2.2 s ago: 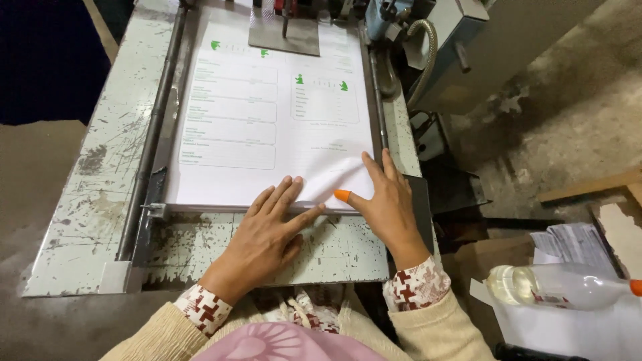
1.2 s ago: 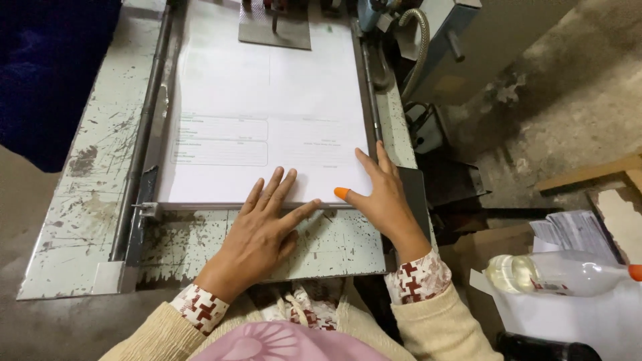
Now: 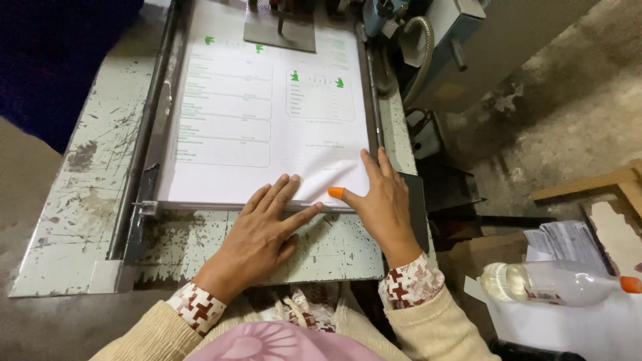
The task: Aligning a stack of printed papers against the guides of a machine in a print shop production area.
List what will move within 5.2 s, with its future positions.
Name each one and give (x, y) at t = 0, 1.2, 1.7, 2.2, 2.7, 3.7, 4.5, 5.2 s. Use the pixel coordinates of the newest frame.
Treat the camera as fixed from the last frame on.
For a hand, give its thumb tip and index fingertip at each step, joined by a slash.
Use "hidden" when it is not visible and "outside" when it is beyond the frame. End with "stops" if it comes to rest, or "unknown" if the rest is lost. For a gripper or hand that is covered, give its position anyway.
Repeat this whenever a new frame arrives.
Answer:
left hand: (292, 238)/(324, 203) (275, 222)/(319, 199) (257, 214)/(288, 189) (209, 215)/(264, 180) (238, 214)/(267, 187) (264, 223)/(302, 192) (283, 226)/(301, 200) (286, 226)/(308, 200)

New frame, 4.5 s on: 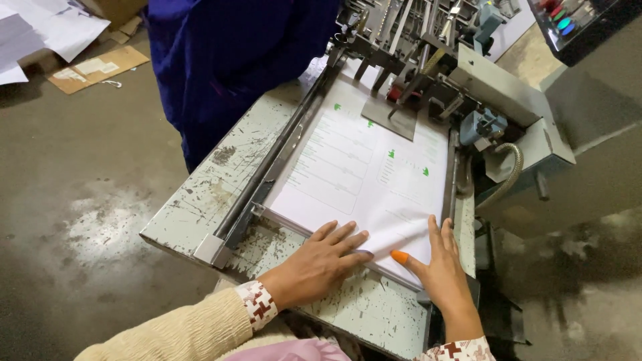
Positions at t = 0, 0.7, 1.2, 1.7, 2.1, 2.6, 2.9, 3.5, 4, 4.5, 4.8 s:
stack of white sheets with green print: (367, 172) (372, 173) (420, 220) (394, 201) (375, 176) (375, 172) (374, 174) (379, 170) (378, 174) stops
right hand: (394, 253)/(435, 215) (396, 259)/(435, 222) (396, 262)/(436, 225) (395, 263)/(433, 229) (396, 256)/(434, 226) (400, 253)/(435, 224) (396, 260)/(434, 224) (398, 255)/(433, 227) (391, 275)/(417, 246) (347, 249)/(371, 227) (338, 253)/(361, 226)

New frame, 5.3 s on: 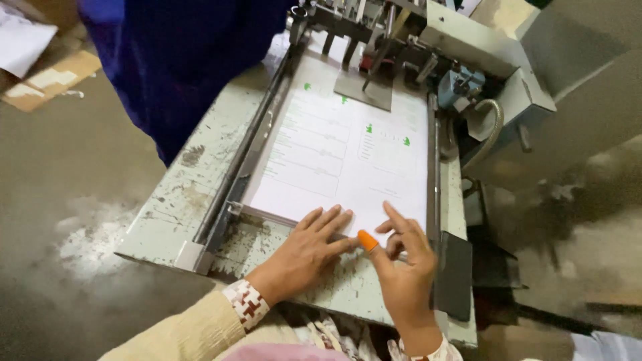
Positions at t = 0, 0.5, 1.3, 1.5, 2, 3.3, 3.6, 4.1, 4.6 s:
left hand: (330, 254)/(360, 242) (336, 256)/(364, 240) stops
right hand: (367, 238)/(385, 204) (383, 239)/(426, 190) (374, 227)/(414, 193) (371, 234)/(413, 195) (370, 225)/(410, 195) (370, 226)/(410, 197) (372, 229)/(409, 198) (368, 226)/(410, 197) (376, 233)/(417, 197)

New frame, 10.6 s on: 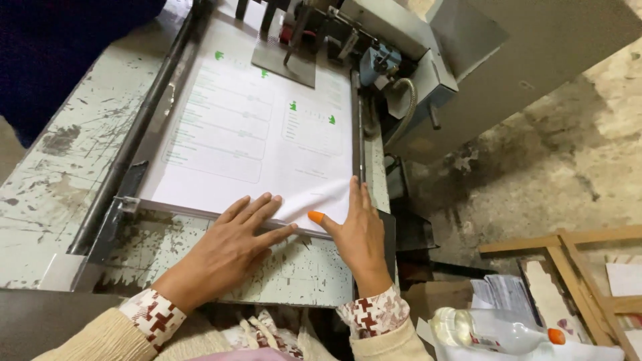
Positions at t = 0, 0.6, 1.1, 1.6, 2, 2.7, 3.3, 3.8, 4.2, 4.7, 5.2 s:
right hand: (312, 215)/(358, 178) (305, 213)/(350, 179) (304, 219)/(349, 180) stops

